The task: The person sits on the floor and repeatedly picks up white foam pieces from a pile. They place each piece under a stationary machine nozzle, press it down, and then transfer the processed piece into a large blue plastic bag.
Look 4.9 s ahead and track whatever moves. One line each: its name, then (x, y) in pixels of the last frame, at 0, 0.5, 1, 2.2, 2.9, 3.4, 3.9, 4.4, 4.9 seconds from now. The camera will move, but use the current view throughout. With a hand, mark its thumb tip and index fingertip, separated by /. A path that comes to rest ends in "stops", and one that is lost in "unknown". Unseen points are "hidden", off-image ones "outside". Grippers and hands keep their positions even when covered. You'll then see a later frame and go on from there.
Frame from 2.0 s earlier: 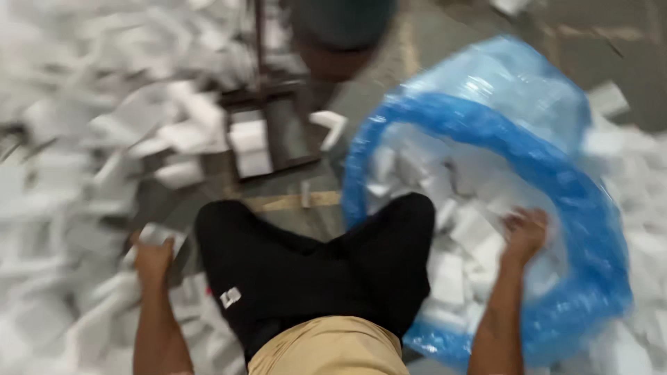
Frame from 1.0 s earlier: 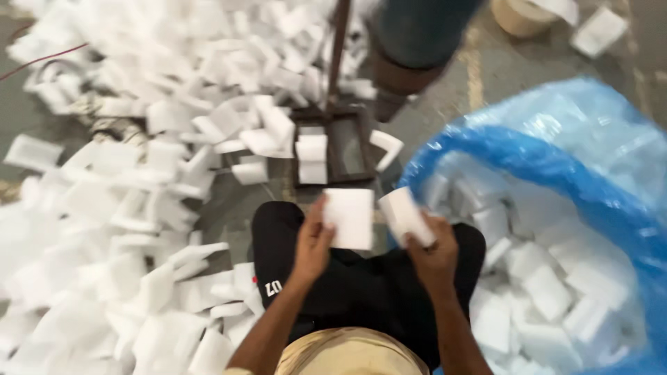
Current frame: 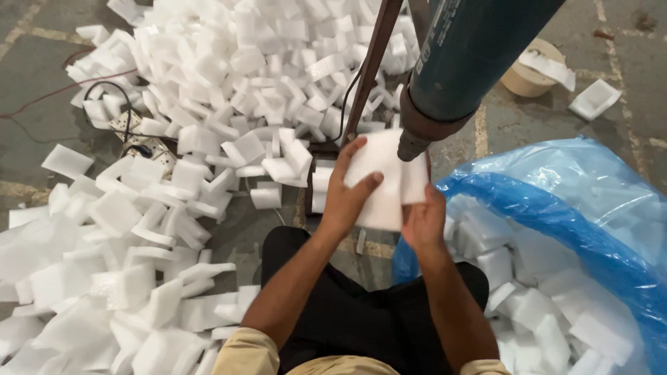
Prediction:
white L-shaped foam piece: (373, 181) (367, 218) (364, 216) (443, 242) hidden hidden hidden hidden hidden
flat white foam square: (415, 179) (395, 219) (393, 222) (454, 243) hidden hidden hidden hidden hidden
white L-shaped foam piece: hidden hidden hidden hidden (236, 239) (331, 242) (369, 247) (371, 225) (376, 190)
flat white foam square: hidden hidden hidden hidden (540, 291) (525, 285) (397, 248) (405, 215) (405, 193)
left hand: (380, 177)/(366, 142) (378, 247)/(355, 197) (363, 204)/(350, 175) (335, 251)/(330, 240) (234, 248)/(221, 234) (327, 260)/(319, 232) (370, 270)/(358, 231) (381, 233)/(365, 193) (391, 216)/(364, 167)
right hand: (430, 187)/(406, 165) (386, 258)/(401, 197) (399, 237)/(394, 201) (421, 280)/(435, 249) (510, 290)/(555, 284) (523, 298)/(552, 298) (408, 232)/(410, 222) (424, 232)/(406, 201) (414, 211)/(410, 174)

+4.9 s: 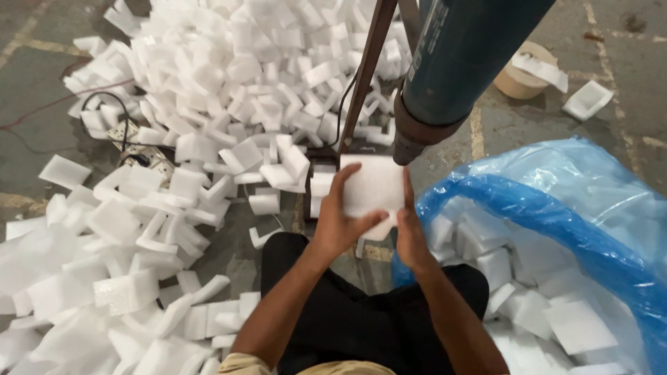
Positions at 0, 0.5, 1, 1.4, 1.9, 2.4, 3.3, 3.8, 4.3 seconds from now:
white L-shaped foam piece: (371, 191) (369, 231) (374, 150) (374, 194) (518, 214) hidden hidden hidden hidden
flat white foam square: (399, 194) (392, 238) (404, 158) (399, 198) (534, 215) hidden hidden hidden hidden
white L-shaped foam piece: hidden hidden hidden hidden hidden (255, 244) (366, 245) (366, 234) (374, 172)
flat white foam square: hidden hidden hidden hidden hidden (541, 286) (397, 250) (400, 228) (410, 169)
left hand: (385, 217)/(359, 167) (373, 260)/(355, 215) (374, 131)/(356, 114) (378, 194)/(357, 170) (289, 229)/(287, 227) (228, 242)/(214, 230) (363, 262)/(353, 227) (378, 249)/(355, 208) (385, 166)/(364, 130)
right hand: (409, 211)/(405, 175) (386, 271)/(401, 213) (425, 158)/(398, 144) (396, 210)/(404, 180) (505, 260)/(512, 254) (530, 283)/(552, 283) (407, 231)/(408, 214) (414, 241)/(404, 211) (427, 164)/(404, 147)

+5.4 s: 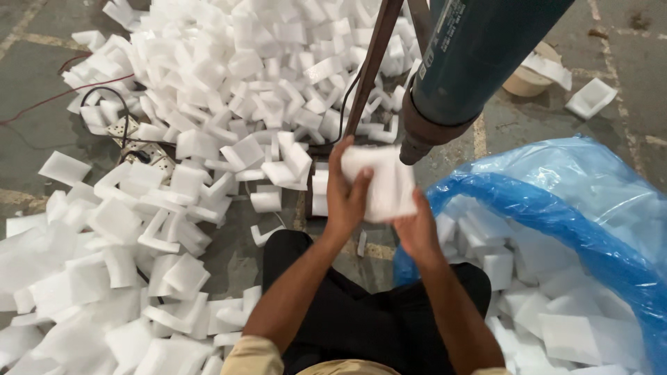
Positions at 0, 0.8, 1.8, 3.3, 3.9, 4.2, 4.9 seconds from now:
white L-shaped foam piece: (375, 182) (368, 252) hidden hidden hidden hidden hidden
flat white foam square: (403, 185) (385, 250) hidden hidden hidden hidden hidden
white L-shaped foam piece: hidden hidden (249, 251) (374, 176) (369, 238) (365, 227) (373, 179)
flat white foam square: hidden hidden (514, 309) (412, 176) (398, 241) (395, 234) (401, 182)
left hand: (368, 170)/(350, 142) (354, 246)/(346, 226) (244, 268)/(229, 230) (383, 177)/(365, 140) (371, 274)/(352, 216) (367, 230)/(348, 192) (374, 173)/(356, 144)
right hand: (419, 190)/(396, 178) (375, 277)/(387, 236) (506, 311)/(526, 300) (432, 171)/(403, 154) (374, 281)/(407, 215) (394, 252)/(399, 208) (407, 191)/(411, 161)

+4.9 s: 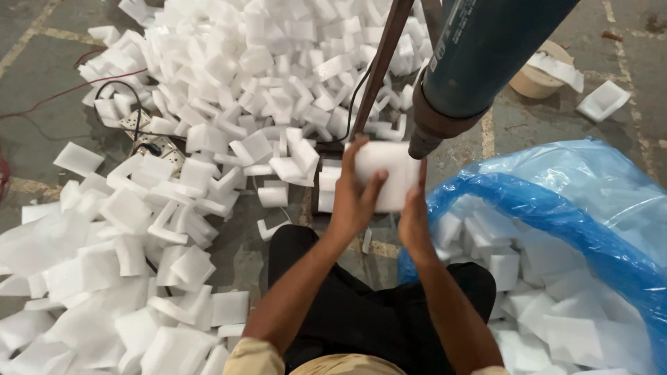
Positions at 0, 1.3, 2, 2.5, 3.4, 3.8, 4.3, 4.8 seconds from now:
white L-shaped foam piece: hidden (267, 178) (334, 236) (370, 247) (389, 163) (385, 230) (378, 220) (388, 139)
flat white foam square: hidden hidden (539, 307) (401, 251) (428, 166) (412, 233) (408, 230) (420, 146)
left hand: (385, 171)/(368, 140) (289, 180)/(292, 170) (330, 259)/(306, 223) (364, 261)/(346, 233) (402, 162)/(381, 124) (389, 258)/(372, 209) (386, 215)/(368, 185) (392, 119)/(371, 99)
right hand: (417, 190)/(423, 159) (520, 323)/(528, 320) (554, 320)/(561, 307) (418, 226)/(413, 220) (443, 167)/(423, 145) (393, 270)/(427, 210) (417, 244)/(409, 207) (446, 151)/(408, 133)

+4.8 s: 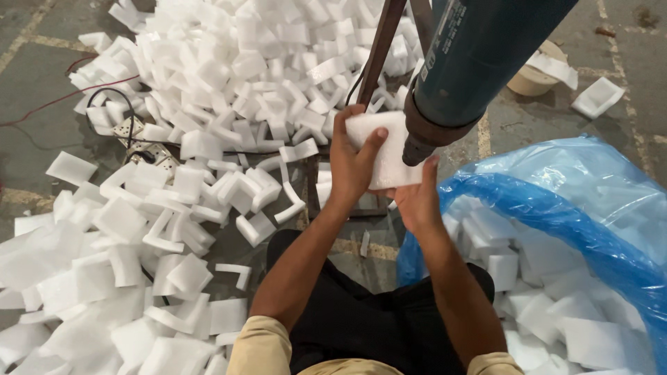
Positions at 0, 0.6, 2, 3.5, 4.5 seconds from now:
white L-shaped foam piece: (379, 150) (419, 258) hidden hidden hidden
flat white foam square: (412, 156) (438, 254) hidden hidden hidden
white L-shaped foam piece: hidden hidden (385, 242) (375, 217) (380, 162)
flat white foam square: hidden hidden (458, 254) (402, 219) (412, 170)
left hand: (382, 131)/(361, 111) (394, 260)/(397, 246) (376, 255)/(370, 239) (385, 246)/(362, 195) (375, 142)/(365, 125)
right hand: (437, 160)/(399, 143) (428, 280)/(437, 249) (451, 274)/(467, 260) (402, 242)/(410, 199) (433, 169)/(397, 157)

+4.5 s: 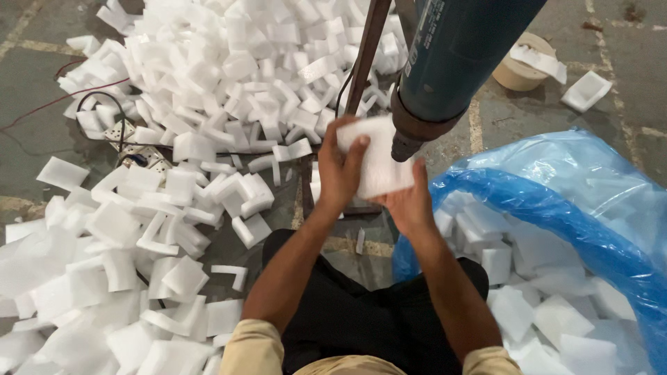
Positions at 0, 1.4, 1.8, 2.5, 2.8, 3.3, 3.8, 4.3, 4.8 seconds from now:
white L-shaped foam piece: hidden (266, 227) (261, 239) (372, 247) (368, 241) (370, 166) (372, 237) (373, 210) (374, 165)
flat white foam square: hidden (529, 295) (519, 291) (402, 247) (402, 238) (411, 166) (400, 238) (403, 211) (403, 167)
left hand: (365, 136)/(355, 119) (249, 235)/(254, 225) (258, 252)/(244, 232) (381, 278)/(357, 232) (380, 263)/(354, 219) (381, 167)/(361, 131) (374, 259)/(356, 214) (371, 194)/(357, 168) (367, 154)/(359, 132)
right hand: (423, 162)/(388, 152) (530, 282)/(552, 276) (512, 304)/(532, 289) (410, 265)/(407, 229) (406, 258)/(402, 225) (423, 166)/(401, 151) (379, 277)/(410, 214) (422, 222)/(394, 207) (416, 174)/(398, 152)

